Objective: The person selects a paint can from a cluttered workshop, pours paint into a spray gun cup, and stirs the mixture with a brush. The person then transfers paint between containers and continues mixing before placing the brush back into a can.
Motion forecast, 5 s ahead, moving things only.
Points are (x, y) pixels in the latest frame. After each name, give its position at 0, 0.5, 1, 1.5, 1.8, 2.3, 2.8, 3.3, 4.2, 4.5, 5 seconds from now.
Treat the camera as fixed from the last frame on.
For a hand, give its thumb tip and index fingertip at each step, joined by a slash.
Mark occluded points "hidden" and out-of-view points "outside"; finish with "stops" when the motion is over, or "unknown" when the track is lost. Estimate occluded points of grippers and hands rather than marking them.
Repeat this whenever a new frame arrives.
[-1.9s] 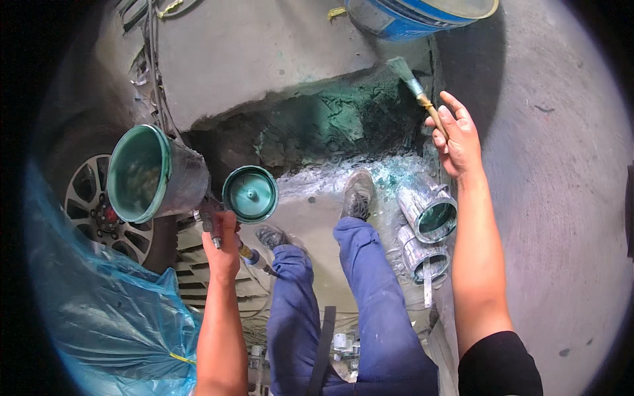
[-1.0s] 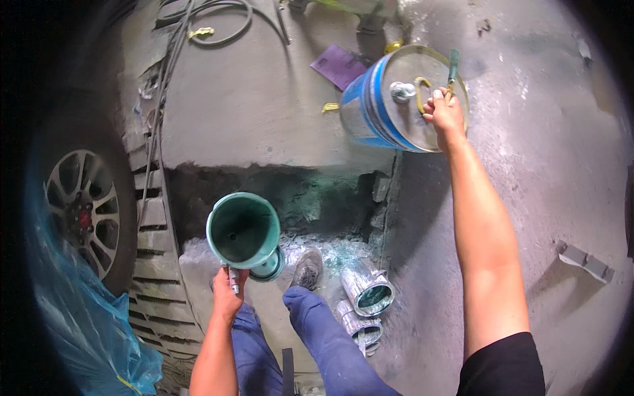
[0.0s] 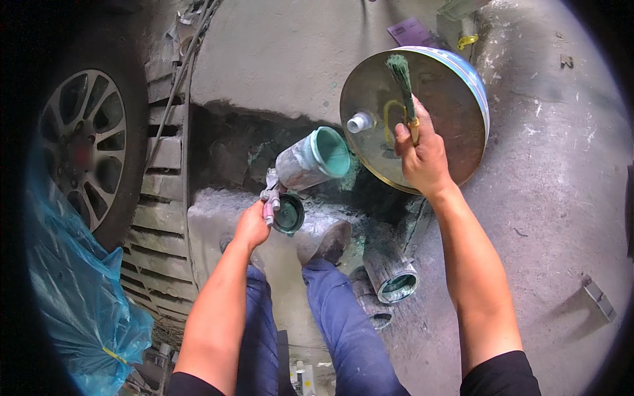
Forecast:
spray gun with paint cup: (297, 168) (287, 180) (289, 177) (315, 171) (312, 176) (276, 197) (267, 214) (279, 245) (310, 258) stops
round green cup lid: (287, 214) (282, 226) (284, 221) (304, 218) (309, 223) (278, 242) (257, 255) (255, 276) (282, 278) (285, 284) (284, 285)
wooden-handled paint brush: (407, 97) (308, 157) (339, 135) (496, 95) (513, 82) (507, 86) (381, 348) (366, 374) (409, 378) (403, 374) (376, 333)
large blue metal drum: (416, 117) (392, 122) (399, 124) (459, 113) (468, 98) (462, 81) stops
left hand: (267, 212)/(266, 207) (268, 222)/(263, 221) (271, 220)/(265, 218) (284, 218)/(281, 207) (288, 226)/(280, 216) (255, 240)/(245, 234) (230, 251)/(231, 242) (226, 272)/(236, 259) (258, 275)/(267, 266) (259, 278)/(271, 271) (259, 280)/(269, 271)
right hand: (398, 129)/(408, 93) (333, 169)/(318, 141) (345, 162)/(341, 130) (473, 115)/(477, 91) (504, 106)/(509, 87) (519, 110)/(530, 87) (426, 352)/(446, 350) (394, 373)/(386, 389) (432, 379)/(437, 382) (417, 380)/(422, 380) (375, 337)/(378, 329)

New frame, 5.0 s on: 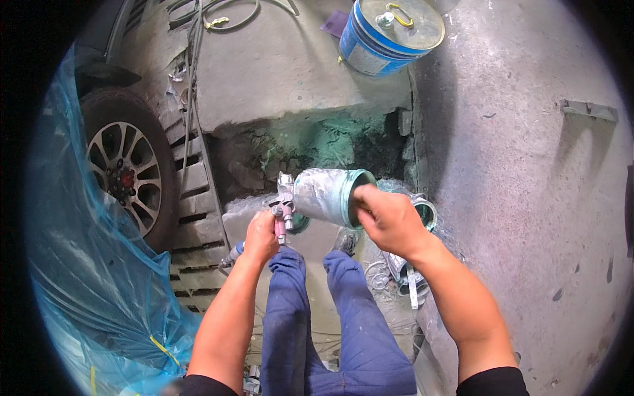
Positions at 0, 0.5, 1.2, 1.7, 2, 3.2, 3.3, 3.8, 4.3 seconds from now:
spray gun with paint cup: (312, 197) (317, 193) (329, 202) (328, 204) (326, 201) (321, 197) (321, 196) (314, 196) (313, 194)
round green cup lid: (298, 223) (299, 223) (307, 233) (306, 240) (307, 235) (302, 225) stops
wooden-handled paint brush: (357, 203) (407, 193) (406, 184) (399, 195) (368, 207) (400, 224) (410, 178) (370, 216) (396, 190)
left hand: (277, 223)/(283, 213) (276, 224)/(284, 211) (288, 230)/(289, 224) (292, 235)/(285, 230) (294, 232)/(286, 227) (282, 225)/(289, 213) (282, 222)/(289, 213) stops
right hand: (359, 209)/(354, 196) (436, 198)/(437, 185) (431, 195)/(428, 178) (423, 203)/(414, 193) (379, 213)/(372, 188) (427, 231)/(428, 214) (435, 193)/(441, 172) (392, 228)/(386, 212) (431, 185)/(430, 177)

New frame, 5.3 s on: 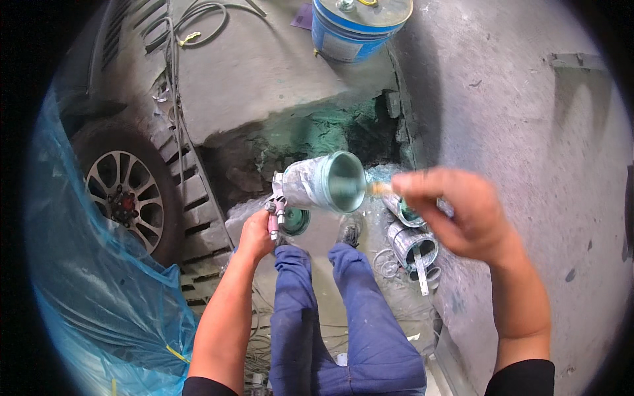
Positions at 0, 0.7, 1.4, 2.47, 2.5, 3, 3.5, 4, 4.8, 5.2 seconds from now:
spray gun with paint cup: (304, 186) (302, 196) (282, 167) (298, 160) (297, 161) (300, 212) (301, 222) (305, 226) (319, 180) (323, 170)
round green cup lid: (295, 220) (308, 237) (324, 223) (364, 242) (366, 240) (380, 221) (373, 222) (368, 223) (355, 227) (351, 226)
wooden-handled paint brush: (371, 188) (418, 162) hidden hidden hidden (401, 221) (395, 224) (389, 226) (387, 232) (386, 235)
left hand: (273, 219)/(276, 214) (282, 230)/(283, 225) (298, 225)/(293, 227) (299, 206)/(293, 202) (299, 210)/(295, 204) (283, 257)/(285, 251) (276, 270)/(277, 260) (282, 274)/(281, 265) (329, 232)/(323, 229) (330, 225)/(323, 223)
right hand: (417, 200)/(404, 190) (433, 173)/(435, 170) (343, 247)/(351, 234) (370, 256)/(375, 251) (372, 255)/(378, 250) (387, 238)/(394, 229) (379, 240)/(387, 231) (376, 241)/(382, 232) (363, 245)/(369, 235) (371, 253)/(379, 243)

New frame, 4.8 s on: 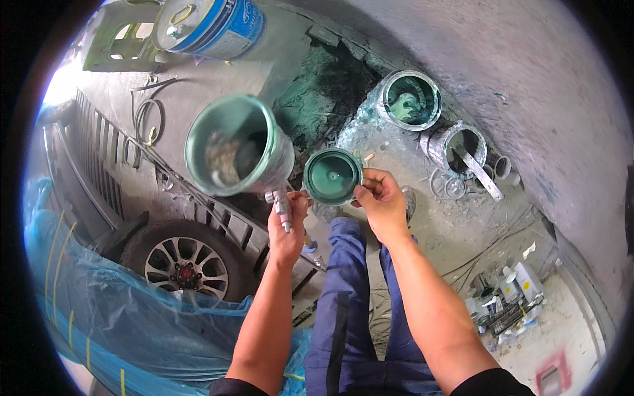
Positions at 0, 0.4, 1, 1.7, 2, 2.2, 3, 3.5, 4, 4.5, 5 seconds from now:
spray gun with paint cup: (258, 161) (252, 151) (273, 138) (284, 137) (284, 137) (279, 136) (287, 128) (289, 129) (288, 130) (303, 122) (293, 138)
round green cup lid: (333, 176) (327, 178) (339, 172) (344, 177) (342, 178) (344, 180) (351, 179) (352, 180) (351, 182) (358, 187) (357, 185)
wooden-handled paint brush: (376, 157) (375, 162) (354, 176) (365, 207) (369, 193) (382, 189) (383, 187) (380, 185) (390, 193) (390, 192) (380, 189)
left hand: (303, 200)/(303, 199) (299, 192)/(296, 194) (315, 187)/(308, 188) (322, 189)/(317, 190) (321, 190)/(316, 192) (318, 190)/(312, 191) (325, 185)/(321, 186) (328, 186)/(323, 187) (324, 186)/(320, 188) (335, 187)/(328, 187) (334, 189)/(327, 192)
right hand: (355, 189)/(361, 172) (370, 193)/(375, 174) (382, 176)/(388, 155) (357, 207)/(361, 167) (356, 193)/(362, 156) (387, 192)/(391, 163) (384, 188)/(389, 158) (378, 181)/(385, 153) (402, 191)/(405, 167) (384, 197)/(383, 163) (389, 183)/(390, 163)

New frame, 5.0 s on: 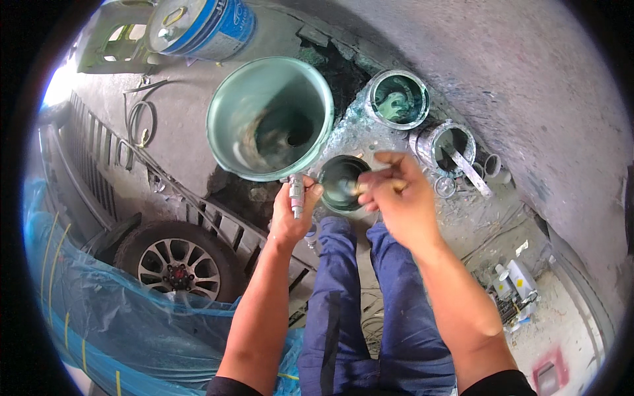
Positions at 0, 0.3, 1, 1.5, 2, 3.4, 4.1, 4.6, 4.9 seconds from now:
spray gun with paint cup: (279, 139) (295, 129) (259, 131) (207, 146) (287, 152) (259, 136) (279, 138) (401, 144) (411, 140)
round green cup lid: (344, 184) (341, 186) (328, 176) (295, 175) (358, 193) (467, 168) (486, 183) (479, 262) (480, 272)
wooden-handled paint brush: (365, 187) (381, 182) (369, 184) (369, 130) hidden (493, 170) (502, 196) (486, 271) (483, 277)
left hand: (321, 188)/(313, 191) (321, 191)/(314, 193) (306, 185)/(298, 186) (268, 186)/(267, 189) (330, 201)/(325, 206) (286, 178)/(278, 178) (296, 189)/(283, 191) (370, 194)/(363, 179) (372, 191)/(366, 175)
right hand: (373, 181)/(375, 161) (382, 183)/(389, 160) (392, 177)/(390, 162) (391, 129)/(396, 119) (382, 213)/(388, 195) (468, 182)/(482, 164) (477, 198)/(494, 185) (468, 277)/(485, 271) (468, 285)/(483, 279)

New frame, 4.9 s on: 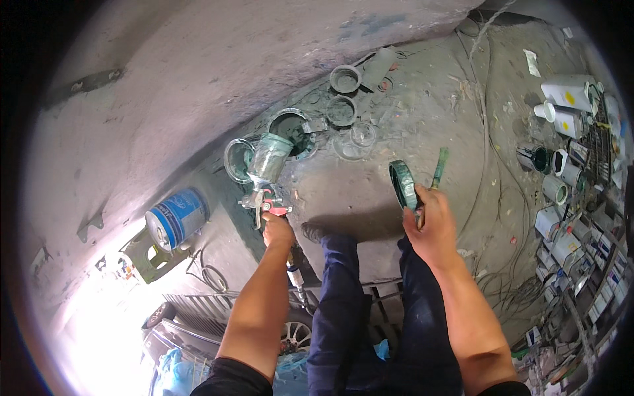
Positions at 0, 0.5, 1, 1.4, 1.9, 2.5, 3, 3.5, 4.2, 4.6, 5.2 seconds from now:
spray gun with paint cup: (267, 168) (248, 180) (251, 256) (226, 283) (223, 303) (256, 286) (228, 280) (227, 244) (355, 202) (354, 172) (357, 173)
round green cup lid: (403, 185) (312, 160) (286, 185) (205, 257) (220, 280) (246, 272) (235, 264) (314, 215) (425, 181) (426, 180) (394, 126)
wooden-handled paint brush: (436, 178) (358, 174) (268, 224) (230, 246) (205, 261) (157, 223) (157, 223) (157, 223) hidden hidden hidden
left hand: (282, 220)/(267, 218) (271, 227)/(261, 227) (276, 281)/(272, 273) (235, 290)/(236, 289) (225, 293)/(231, 296) (253, 286)/(256, 289) (240, 282)/(244, 283) (259, 253)/(261, 255) (350, 229)/(351, 226) (352, 208)/(351, 202) (367, 280)/(364, 277)
right hand: (410, 212)/(419, 187) (326, 190)/(341, 149) (288, 191)/(301, 166) (198, 260)/(205, 240) (205, 271)/(205, 261) (176, 240)/(170, 236) (231, 261)/(234, 240) (318, 220)/(331, 195) (435, 188)/(445, 179) (436, 187)/(445, 177) (404, 131)/(415, 126)

